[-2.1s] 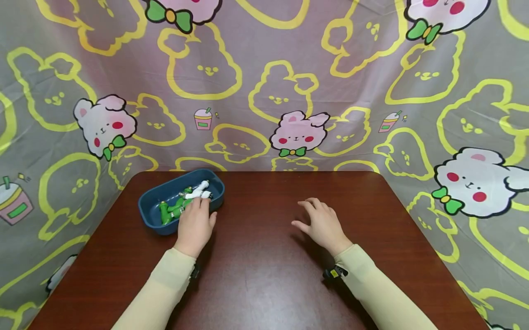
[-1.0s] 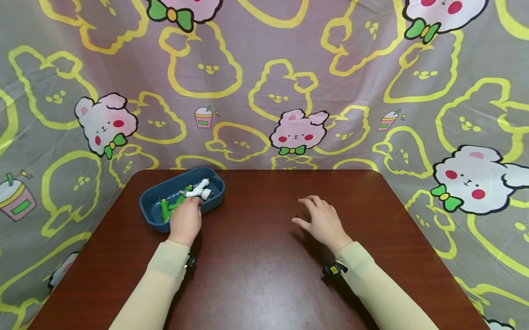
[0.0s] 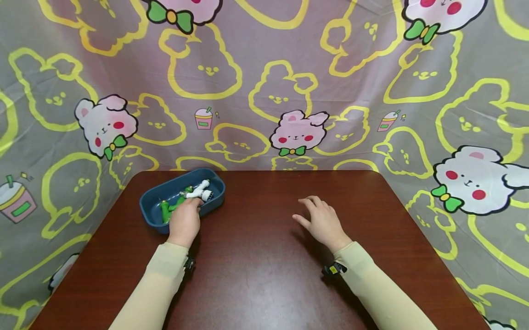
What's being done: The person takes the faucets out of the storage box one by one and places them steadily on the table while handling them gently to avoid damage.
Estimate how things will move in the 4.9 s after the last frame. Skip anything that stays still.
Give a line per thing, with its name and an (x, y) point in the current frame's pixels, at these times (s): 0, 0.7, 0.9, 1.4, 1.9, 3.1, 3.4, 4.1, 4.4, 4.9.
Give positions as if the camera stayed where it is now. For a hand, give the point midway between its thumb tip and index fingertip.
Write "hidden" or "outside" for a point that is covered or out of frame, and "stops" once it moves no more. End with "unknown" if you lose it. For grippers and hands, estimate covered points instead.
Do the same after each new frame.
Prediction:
blue plastic storage box: (183, 200) (187, 200) (190, 200) (195, 200) (202, 201) (217, 200) (220, 199) (228, 200) (231, 200) (236, 200)
green faucet: (182, 199) (187, 200) (189, 200) (194, 201) (200, 201) (215, 200) (218, 200) (226, 200) (228, 200) (233, 201)
left hand: (199, 206) (204, 208) (206, 208) (211, 209) (217, 211) (230, 213) (233, 214) (239, 216) (241, 216) (245, 217)
right hand: (296, 209) (295, 208) (293, 207) (291, 205) (289, 203) (283, 198) (280, 197) (274, 197) stops

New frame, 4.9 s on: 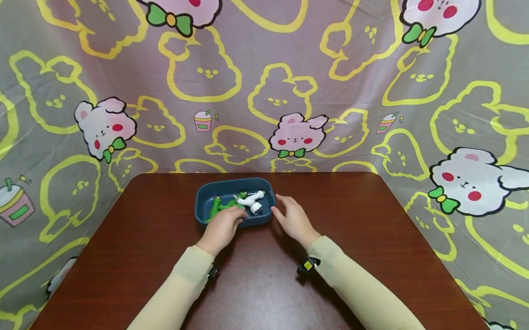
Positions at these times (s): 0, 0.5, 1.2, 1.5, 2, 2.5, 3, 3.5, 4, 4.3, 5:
blue plastic storage box: (236, 203) (240, 203) (242, 204) (243, 205) (243, 205) (243, 205) (245, 205) (249, 205) (253, 205) (254, 205) (259, 206)
green faucet: (233, 204) (238, 203) (240, 205) (240, 205) (240, 207) (240, 206) (243, 205) (246, 205) (249, 205) (251, 205) (255, 206)
left hand: (245, 220) (249, 221) (245, 217) (226, 205) (208, 203) (208, 204) (209, 204) (212, 204) (216, 204) (217, 205) (220, 205)
right hand: (274, 202) (275, 201) (276, 202) (277, 202) (277, 202) (277, 203) (280, 202) (283, 203) (287, 203) (289, 204) (293, 205)

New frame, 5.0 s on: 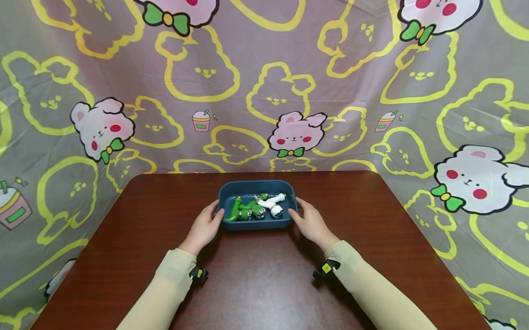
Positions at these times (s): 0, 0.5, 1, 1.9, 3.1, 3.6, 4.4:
left hand: (219, 205) (222, 205) (224, 206) (229, 204) (226, 205) (228, 206) (229, 211)

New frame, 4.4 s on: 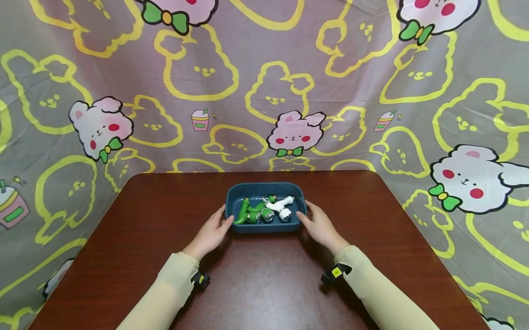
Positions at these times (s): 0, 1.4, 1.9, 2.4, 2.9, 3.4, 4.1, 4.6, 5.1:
left hand: (228, 211) (228, 217) (228, 220) (228, 221) (229, 222) stops
right hand: (301, 206) (302, 213) (303, 214) stops

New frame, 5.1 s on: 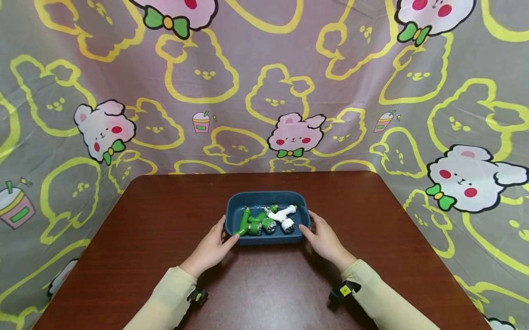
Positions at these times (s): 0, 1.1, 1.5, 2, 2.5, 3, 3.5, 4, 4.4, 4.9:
right hand: (305, 218) (304, 218) (304, 219) (306, 218) (310, 213) (309, 210) (307, 210) (305, 210) (302, 207) (290, 208)

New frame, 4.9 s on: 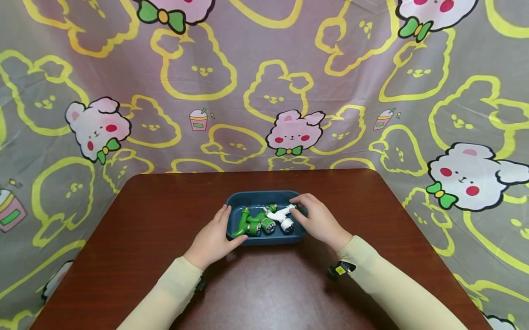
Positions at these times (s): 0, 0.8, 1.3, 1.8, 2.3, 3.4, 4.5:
right hand: (290, 207) (269, 219) (265, 221) (262, 222) (258, 224) (253, 230) (251, 230)

